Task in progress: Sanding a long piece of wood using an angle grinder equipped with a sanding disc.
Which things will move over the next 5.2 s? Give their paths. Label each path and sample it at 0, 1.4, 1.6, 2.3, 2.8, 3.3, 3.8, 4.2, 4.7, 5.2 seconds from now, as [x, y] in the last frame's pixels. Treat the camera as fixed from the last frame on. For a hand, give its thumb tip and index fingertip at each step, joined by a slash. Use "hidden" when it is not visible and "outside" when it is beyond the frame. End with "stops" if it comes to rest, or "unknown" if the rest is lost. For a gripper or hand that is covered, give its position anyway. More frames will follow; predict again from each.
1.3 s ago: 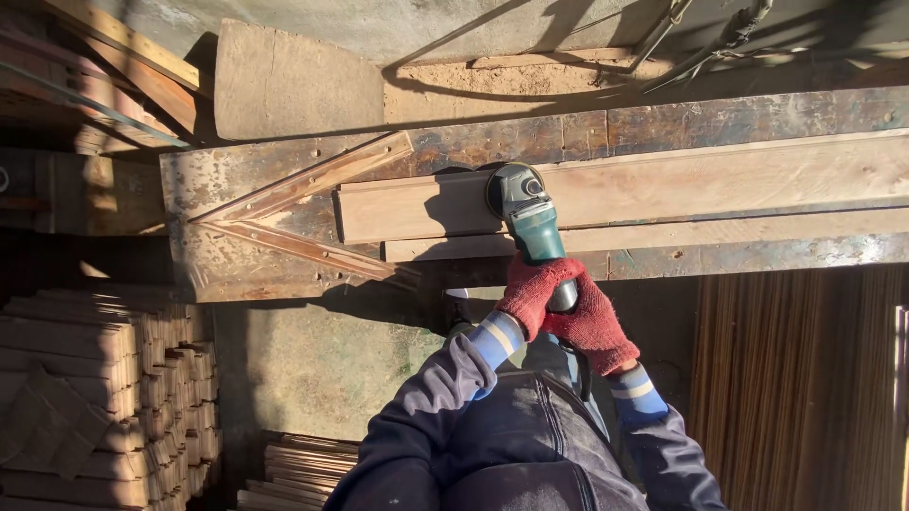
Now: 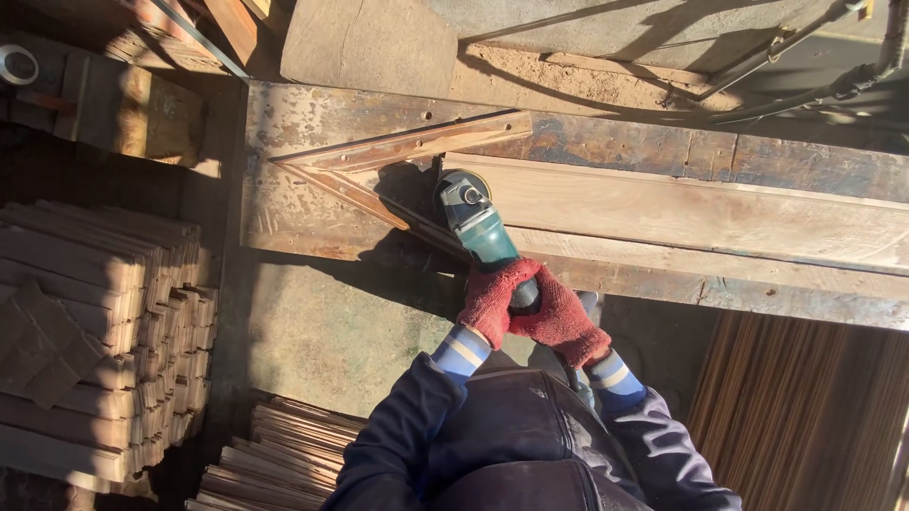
teal angle grinder with sanding disc: [481, 234] [783, 262] [728, 251] [655, 218] [837, 237] [807, 243] outside outside outside [906, 269]
left hand: [545, 259]/[518, 256] [818, 314]/[772, 292] [779, 298]/[730, 279] [719, 254]/[667, 241] [875, 285]/[813, 264] [860, 289]/[792, 268] outside/[870, 296] [765, 186]/[756, 166] [685, 166]/[677, 134] [384, 243]/[355, 219]
right hand: [505, 325]/[519, 271] [735, 337]/[764, 321] [692, 334]/[725, 305] [651, 313]/[673, 261] [799, 330]/[818, 299] [799, 333]/[814, 294] [853, 347]/[873, 327] outside outside [840, 353]/[842, 327]

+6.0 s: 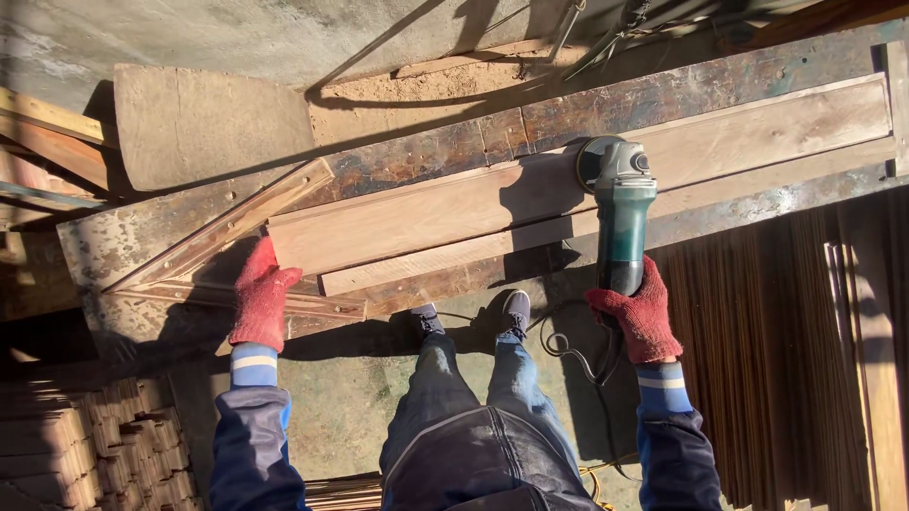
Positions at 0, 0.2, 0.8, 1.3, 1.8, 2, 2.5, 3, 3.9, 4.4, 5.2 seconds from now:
teal angle grinder with sanding disc: [623, 210] [582, 217] [507, 241] [665, 208] [566, 216] [546, 224] [657, 192] [658, 192] [617, 205] [701, 186] [703, 181]
left hand: [304, 268]/[268, 236] [312, 274]/[272, 237] [305, 267]/[270, 234] [319, 262]/[263, 239] [315, 255]/[263, 234] [310, 257]/[259, 236] [322, 254]/[273, 231] [320, 257]/[272, 232] [317, 254]/[269, 232] [321, 252]/[271, 230] [321, 264]/[272, 240]
right hand: [579, 293]/[612, 271] [555, 305]/[585, 269] [505, 329]/[530, 276] [631, 293]/[660, 262] [559, 306]/[586, 256] [548, 311]/[574, 259] [628, 276]/[657, 247] [627, 277]/[658, 246] [598, 292]/[628, 255] [651, 267]/[682, 241] [645, 259]/[677, 239]

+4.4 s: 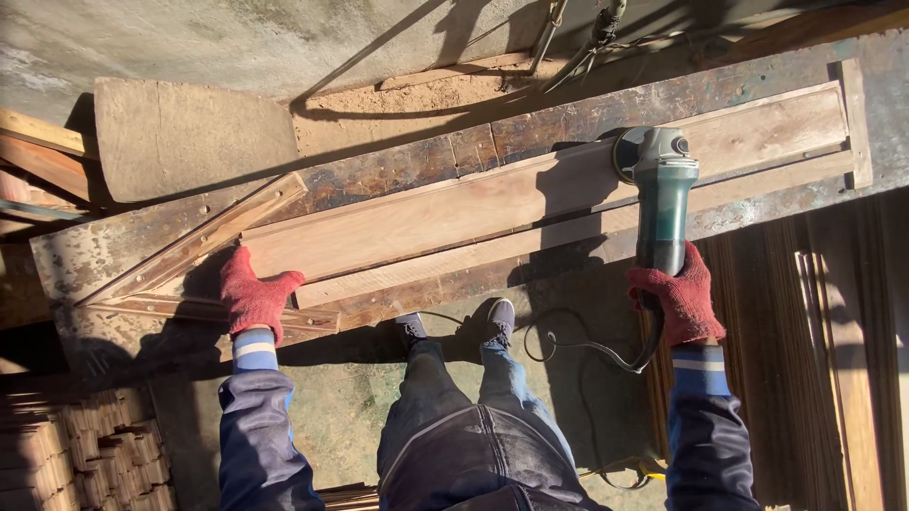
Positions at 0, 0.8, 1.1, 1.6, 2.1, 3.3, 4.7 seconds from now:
teal angle grinder with sanding disc: [663, 197] [665, 193] [627, 201] [508, 231] [640, 199] [365, 269] [688, 174]
long wide pale wooden plank: [547, 186] [544, 184] [545, 182] [548, 185] [546, 183] [582, 164] [522, 171]
left hand: [295, 266]/[243, 244] [294, 278]/[244, 254] [286, 273]/[236, 252] [292, 278]/[244, 253] [290, 273]/[239, 252] [296, 271]/[274, 238] [428, 189]/[414, 172]
right hand: [618, 276]/[648, 251] [612, 269]/[643, 249] [592, 282]/[622, 254] [506, 315]/[532, 263] [602, 275]/[631, 256] [375, 357]/[404, 293] [655, 247]/[672, 235]

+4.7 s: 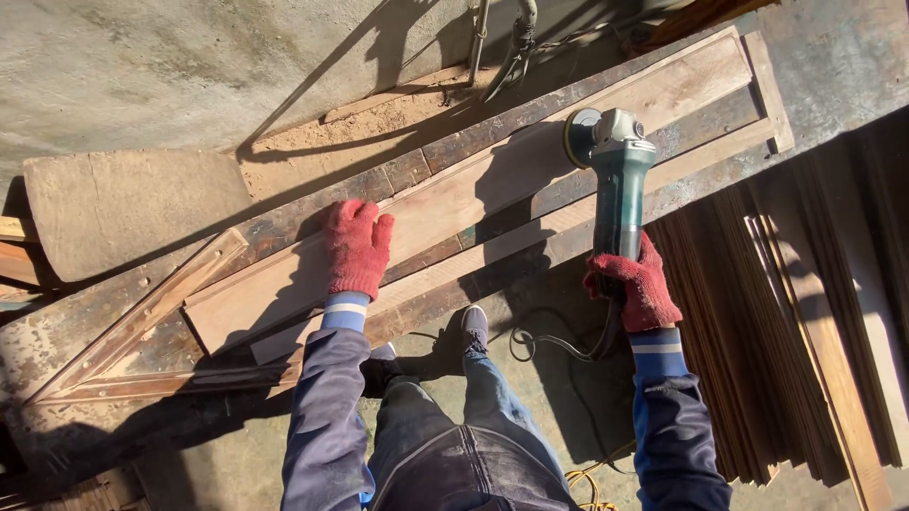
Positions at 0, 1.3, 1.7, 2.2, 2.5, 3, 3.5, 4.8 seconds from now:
teal angle grinder with sanding disc: [619, 185] [623, 203] [662, 208] [578, 197] [517, 215] [386, 273] [289, 314] [583, 192]
long wide pale wooden plank: [479, 187] [524, 195] [513, 175] stops
left hand: [379, 222]/[363, 207] [277, 276]/[243, 275] [675, 275]/[647, 257] [631, 255]/[602, 233] [577, 270]/[552, 246] [442, 313]/[431, 294] [353, 333]/[348, 324] [642, 255]/[612, 232]
right hand: [597, 259]/[614, 245] [594, 277]/[620, 262] [628, 281]/[654, 260] [573, 275]/[604, 238] [519, 299]/[551, 249] [414, 352]/[426, 290] [345, 380]/[352, 318] [578, 279]/[607, 232]

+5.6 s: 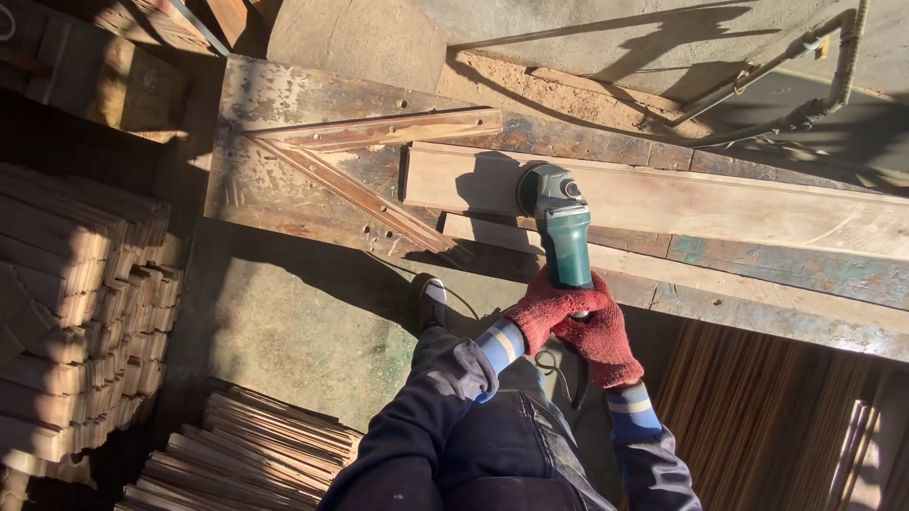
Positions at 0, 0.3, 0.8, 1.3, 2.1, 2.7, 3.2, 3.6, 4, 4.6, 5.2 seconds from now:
teal angle grinder with sanding disc: [564, 230] [491, 226] [425, 207] [438, 192] [469, 191] [639, 212] [657, 228] [508, 212] [537, 213] [664, 208] [464, 209]
left hand: [611, 301]/[588, 276] [539, 283]/[523, 267] [488, 253]/[473, 244] [491, 239]/[478, 225] [517, 247]/[503, 230] [676, 291]/[656, 260] [698, 309]/[672, 277] [568, 275]/[545, 259] [590, 275]/[565, 258] [704, 284]/[675, 257] [521, 265]/[502, 248]
right hand: [544, 318]/[579, 271] [483, 312]/[514, 259] [434, 289]/[460, 231] [446, 283]/[471, 225] [466, 288]/[499, 232] [599, 301]/[644, 262] [622, 312]/[665, 267] [499, 307]/[529, 247] [523, 304]/[555, 246] [623, 298]/[666, 252] [462, 299]/[491, 236]

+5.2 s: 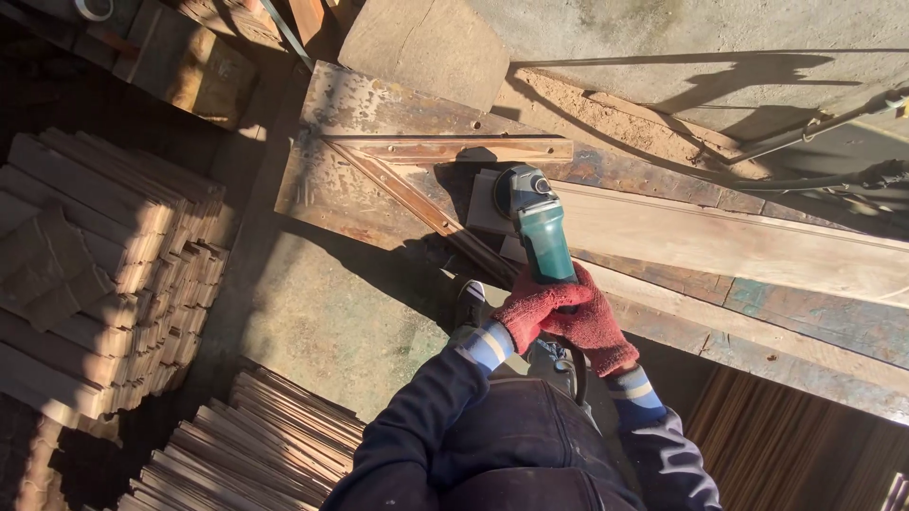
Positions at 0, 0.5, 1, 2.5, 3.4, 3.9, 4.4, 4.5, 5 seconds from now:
teal angle grinder with sanding disc: [541, 229] [563, 231] [764, 279] [506, 251] outside outside outside outside [689, 275]
long wide pale wooden plank: [703, 237] [703, 237] [703, 237] [703, 237] [703, 237] [703, 269] [714, 278] [725, 281] [725, 281]
left hand: [599, 293]/[573, 271] [612, 296]/[586, 275] [806, 365]/[772, 329] [565, 310]/[545, 291] [795, 325]/[790, 291] [769, 312]/[799, 248] [779, 312]/[787, 268] [789, 308]/[804, 267] [728, 347]/[702, 324]
right hand: [529, 317]/[561, 257] [543, 319]/[579, 263] [711, 362]/[753, 323] [503, 344]/[529, 283] [888, 453]/[869, 410] unknown

